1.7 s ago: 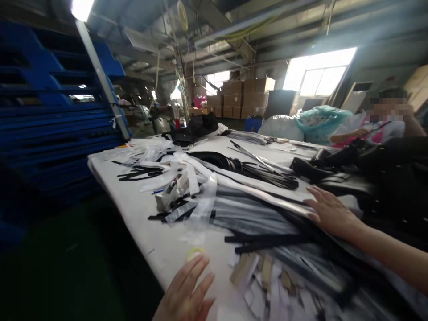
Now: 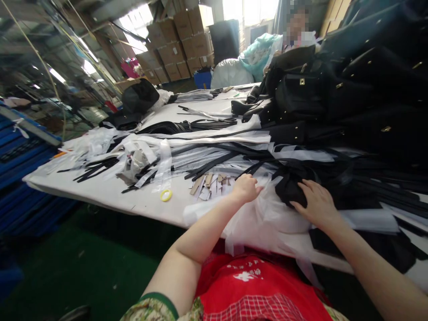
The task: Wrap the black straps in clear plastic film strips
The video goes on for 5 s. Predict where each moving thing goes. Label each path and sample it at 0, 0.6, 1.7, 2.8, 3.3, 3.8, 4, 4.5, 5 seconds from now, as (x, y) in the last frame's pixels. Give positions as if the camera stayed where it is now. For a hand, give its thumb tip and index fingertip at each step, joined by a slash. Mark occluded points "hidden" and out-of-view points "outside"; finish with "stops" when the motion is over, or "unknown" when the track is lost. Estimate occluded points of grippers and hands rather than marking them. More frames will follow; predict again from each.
black fabric piece: (314, 203) (306, 197) stops
clear plastic film strip: hidden (243, 171) (238, 208) (220, 217) (216, 216) (227, 222) (231, 227) (208, 225) (120, 268)
black strap: hidden hidden hidden hidden hidden hidden hidden (268, 169) (257, 174)
left hand: (262, 188)/(258, 188) (242, 150)/(241, 157) (168, 196)/(169, 192) (215, 203)/(215, 204) (215, 206)/(211, 209) (228, 212)/(222, 210) (230, 210)/(233, 208) (193, 203)/(195, 208) (73, 242)/(78, 245)
right hand: (294, 198)/(298, 184) (260, 186)/(256, 176) (230, 209)/(227, 205) (224, 217)/(228, 222) unknown

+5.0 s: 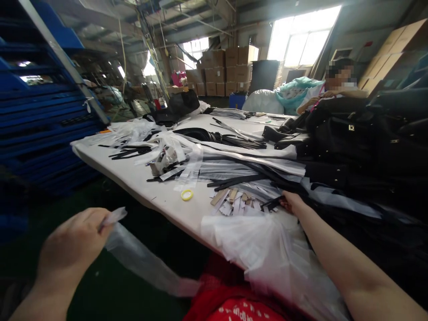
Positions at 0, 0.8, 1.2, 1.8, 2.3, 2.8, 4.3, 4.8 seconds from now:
clear plastic film strip: (144, 260) (221, 293) (204, 285) (198, 280) (212, 267) (218, 266) (363, 224) (363, 224)
black strap: (293, 206) (277, 208) (259, 222) (251, 231) (250, 223) (254, 229) (363, 224) (363, 224)
left hand: (119, 217)/(117, 221) (243, 259)/(242, 256) (243, 244)/(239, 260) (232, 248)/(227, 272) (240, 234)/(242, 252) (256, 234)/(257, 250) (246, 190)/(245, 180) (193, 198)/(192, 196)

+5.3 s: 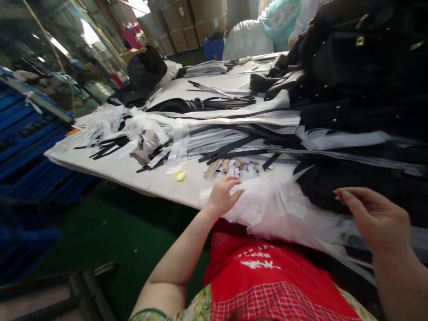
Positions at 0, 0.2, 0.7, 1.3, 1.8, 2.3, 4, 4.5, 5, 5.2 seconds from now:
clear plastic film strip: hidden hidden (311, 213) (291, 169) (259, 237) (255, 230) hidden hidden (180, 238) (189, 240)
left hand: (239, 188)/(239, 182) (295, 215)/(293, 214) (311, 206)/(295, 201) (278, 180)/(266, 173) (257, 228)/(243, 202) (250, 211)/(246, 209) unknown

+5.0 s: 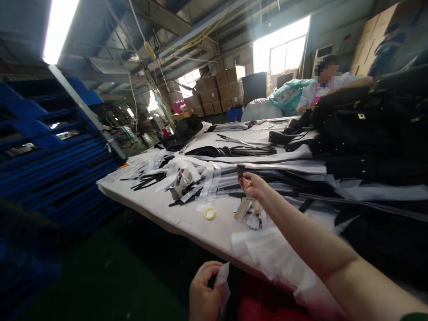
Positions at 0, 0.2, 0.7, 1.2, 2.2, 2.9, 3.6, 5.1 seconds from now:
clear plastic film strip: (223, 284) (233, 288) (259, 300) (260, 312) (243, 316) (250, 311) (259, 282) outside
black strap: hidden (249, 214) (304, 215) (299, 218) (277, 236) (274, 232) (278, 242) outside
left hand: (224, 270)/(226, 276) (235, 265)/(236, 274) (263, 280)/(258, 286) (269, 306)/(274, 305) (256, 270)/(264, 294) (260, 256)/(268, 275) (273, 243)/(281, 259) (299, 191)/(296, 191)

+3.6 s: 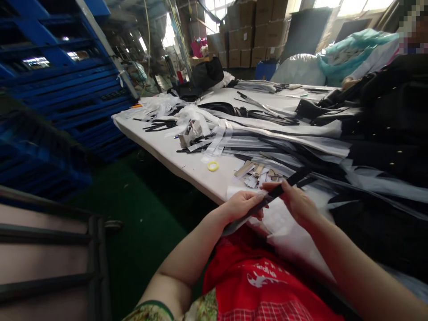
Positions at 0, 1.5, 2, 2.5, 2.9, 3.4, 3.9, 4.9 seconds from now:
clear plastic film strip: (241, 221) outside outside stops
black strap: (267, 200) outside outside stops
clear plastic film strip: hidden hidden hidden hidden hidden hidden (356, 258) (347, 212)
left hand: (265, 195)/(267, 209) (308, 162)/(306, 161) (237, 167)/(238, 166) (257, 168)/(258, 168) (311, 212)/(294, 209) (313, 213)/(312, 201) (352, 257)/(346, 249) (347, 197)/(346, 200)

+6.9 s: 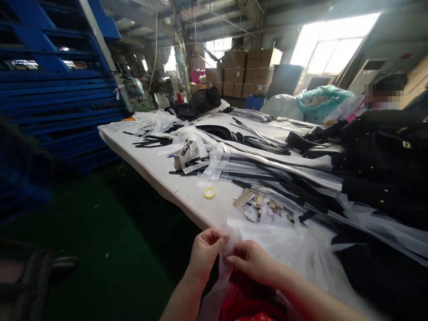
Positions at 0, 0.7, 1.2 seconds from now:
clear plastic film strip: (224, 267) (221, 253) (222, 246)
black strap: hidden (317, 198) (314, 208)
right hand: (228, 258)/(229, 265) (280, 181)/(285, 177) (270, 189)/(271, 195)

